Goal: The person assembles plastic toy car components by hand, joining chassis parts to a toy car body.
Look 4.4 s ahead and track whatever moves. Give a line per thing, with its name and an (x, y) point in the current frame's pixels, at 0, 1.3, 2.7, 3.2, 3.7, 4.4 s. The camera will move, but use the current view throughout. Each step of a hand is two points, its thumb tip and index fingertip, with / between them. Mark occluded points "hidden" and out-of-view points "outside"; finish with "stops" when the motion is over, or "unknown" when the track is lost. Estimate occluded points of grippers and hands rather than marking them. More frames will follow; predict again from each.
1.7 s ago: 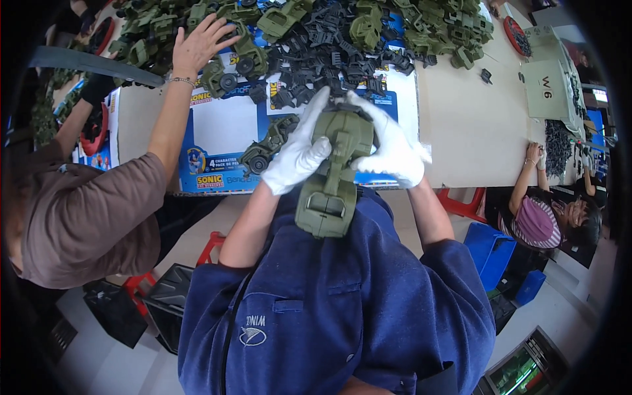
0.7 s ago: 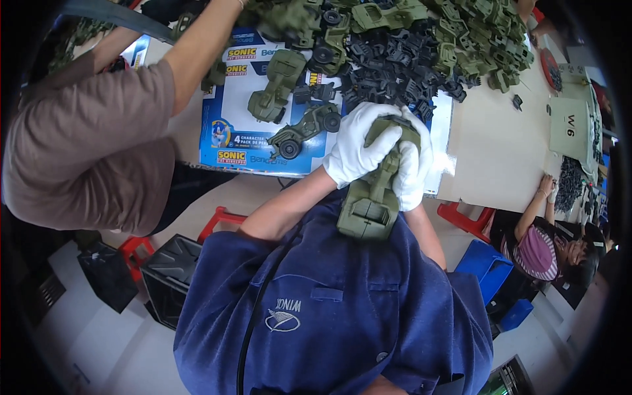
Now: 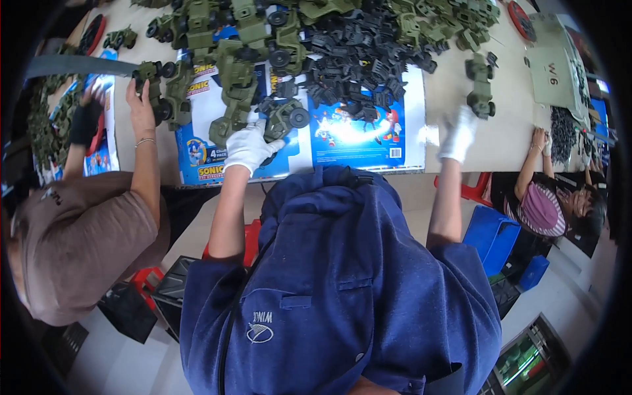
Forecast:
green toy jeep: (276, 122) (314, 141) (367, 163) (371, 167) (377, 156) (404, 133)
black plastic grille part: hidden (433, 117) (392, 101) (395, 103) (375, 89) hidden
left hand: (284, 145)/(261, 122) (321, 141)/(295, 112) (375, 152)/(373, 123) (380, 154)/(377, 123) (381, 139)/(353, 94) (349, 89)/(332, 76)
right hand: (461, 110)/(459, 109) (437, 120)/(438, 109) (412, 119)/(386, 88) (416, 119)/(392, 87) (374, 144)/(382, 80) (431, 105)/(427, 100)

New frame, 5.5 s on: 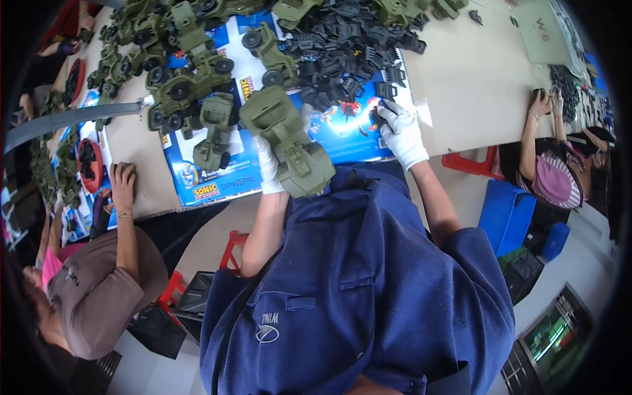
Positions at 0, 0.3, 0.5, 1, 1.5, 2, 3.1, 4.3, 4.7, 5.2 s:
green toy jeep: (286, 141) (269, 129) (303, 123) (332, 153) (334, 155) (334, 164) (342, 147) (498, 56) stops
green toy jeep: (271, 56) (271, 56) (271, 56) (271, 56) (271, 56) (271, 56) (271, 56) (272, 55) (270, 58) (312, 123)
black plastic grille part: hidden hidden hidden (406, 90) (385, 96) (367, 98) (346, 77) hidden hidden hidden
black plastic grille part: hidden hidden hidden hidden hidden hidden hidden (383, 126) (382, 123) (361, 63)
left hand: (253, 138)/(283, 102) (252, 143)/(244, 104) (222, 172)/(240, 104) (340, 154)/(339, 117) (341, 148)/(342, 114) (346, 152)/(347, 123) (356, 132)/(342, 99) (290, 51)/(267, 48) (264, 59)/(262, 55) (303, 124)/(313, 115)
right hand: (382, 126)/(383, 109) (351, 128)/(337, 115) (344, 98)/(316, 100) (394, 83)/(407, 89) (387, 89)/(385, 78) (389, 105)/(358, 87) (359, 124)/(357, 71) (420, 109)/(437, 102) (380, 126)/(389, 106) (382, 55)/(369, 38)

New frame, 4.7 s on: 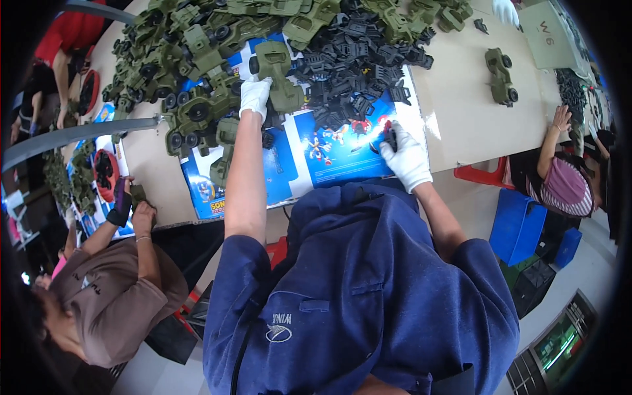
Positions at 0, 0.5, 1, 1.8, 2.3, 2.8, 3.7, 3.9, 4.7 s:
green toy jeep: (278, 77) (320, 145) (328, 151) (332, 175) (329, 181) (329, 183) (338, 189) (340, 186) (499, 57)
green toy jeep: (223, 153) (223, 153) (223, 153) (223, 153) (223, 153) (223, 153) (223, 153) (223, 153) (254, 187)
black plastic grille part: (389, 138) (365, 82) (363, 93) (360, 113) (364, 111) (362, 116) (333, 128) hidden hidden
left hand: (272, 78)/(270, 74) (311, 145)/(321, 135) (239, 181)/(299, 140) (346, 182)/(345, 128) (342, 173)/(340, 142) (347, 175)/(344, 141) (344, 165)/(330, 122) (334, 134)/(337, 126) (246, 186)/(261, 173)
right hand: (387, 142)/(395, 121) (384, 74)/(372, 57) (385, 115)/(380, 101) (373, 105)/(356, 93) (378, 120)/(360, 104) (382, 133)/(362, 110) (341, 161)/(349, 118) (347, 153)/(351, 123) (354, 121)/(356, 102)

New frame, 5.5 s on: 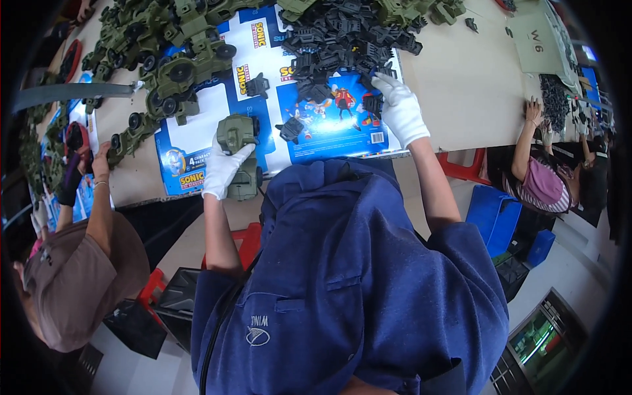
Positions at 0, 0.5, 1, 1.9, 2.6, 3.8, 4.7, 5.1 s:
green toy jeep: (240, 156) (263, 141) (280, 155) (305, 149) (327, 153) (492, 51) (492, 51) hidden
green toy jeep: (193, 64) (193, 64) (193, 64) (193, 64) (193, 64) (227, 97) (243, 155) (259, 156)
black plastic grille part: (373, 104) (354, 81) (340, 84) (339, 85) (319, 85) hidden hidden hidden
black plastic grille part: hidden hidden hidden hidden hidden (367, 110) (369, 104) (377, 101)
left hand: (252, 146)/(234, 125) (280, 133)/(258, 106) (300, 154)/(290, 103) (324, 135)/(317, 97) (327, 131)/(311, 76) (219, 116)/(218, 105) (258, 153)/(235, 118) (276, 152)/(253, 117)
right hand: (388, 94)/(378, 77) (348, 90)/(364, 68) (345, 98)/(338, 68) (354, 101)/(336, 76) (319, 142)/(332, 70) (359, 113)/(373, 92) (370, 115)/(370, 87) (369, 105)/(382, 112)

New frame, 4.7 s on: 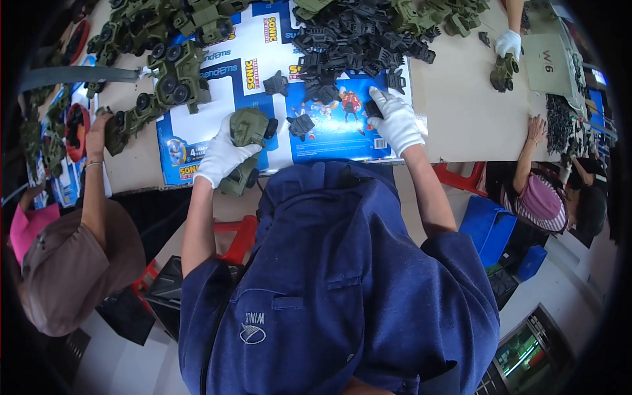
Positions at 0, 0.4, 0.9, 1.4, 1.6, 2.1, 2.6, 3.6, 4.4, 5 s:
green toy jeep: (245, 150) (260, 153) (281, 146) (314, 152) (315, 151) (339, 143) (338, 152) (457, 83) hidden hidden
green toy jeep: (180, 77) (180, 77) (180, 77) (180, 77) (180, 77) (180, 77) (180, 77) (230, 114) (228, 128) (287, 149)
black plastic grille part: (374, 109) (383, 106) (380, 94) (350, 91) (351, 91) (343, 77) hidden hidden hidden hidden
black plastic grille part: hidden hidden hidden hidden hidden hidden hidden (387, 87) (375, 100) (372, 86)
left hand: (259, 149)/(238, 112) (278, 150)/(257, 112) (300, 136)/(284, 101) (341, 140)/(323, 109) (345, 141)/(324, 109) (351, 121)/(304, 59) (335, 98)/(338, 92) (223, 108)/(220, 102) (237, 119)/(230, 111) (300, 145)/(291, 107)
right hand: (374, 119)/(377, 91) (375, 109)/(387, 117) (372, 107)/(375, 84) (370, 103)/(344, 79) (370, 102)/(343, 79) (349, 132)/(349, 61) (344, 119)/(351, 89) (384, 90)/(391, 80) (384, 115)/(381, 109) (374, 105)/(371, 76)

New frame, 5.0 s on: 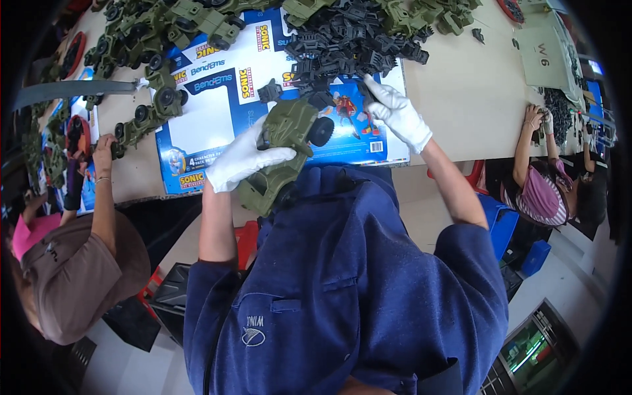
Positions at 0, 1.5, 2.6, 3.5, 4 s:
green toy jeep: (279, 158) (328, 169) (468, 64) (468, 64) hidden
green toy jeep: (205, 22) (205, 22) (242, 112) (226, 134) (250, 143)
black plastic grille part: (365, 91) (330, 107) hidden hidden hidden
black plastic grille part: hidden hidden hidden (336, 103) (351, 109)
left hand: (294, 153)/(285, 115) (330, 122)/(327, 101) (258, 129)/(239, 110) (230, 122)/(196, 128) (239, 142)/(229, 124)
right hand: (368, 109)/(364, 81) (326, 161)/(344, 95) (343, 114)/(356, 87) (329, 111)/(350, 95) (351, 122)/(361, 93)

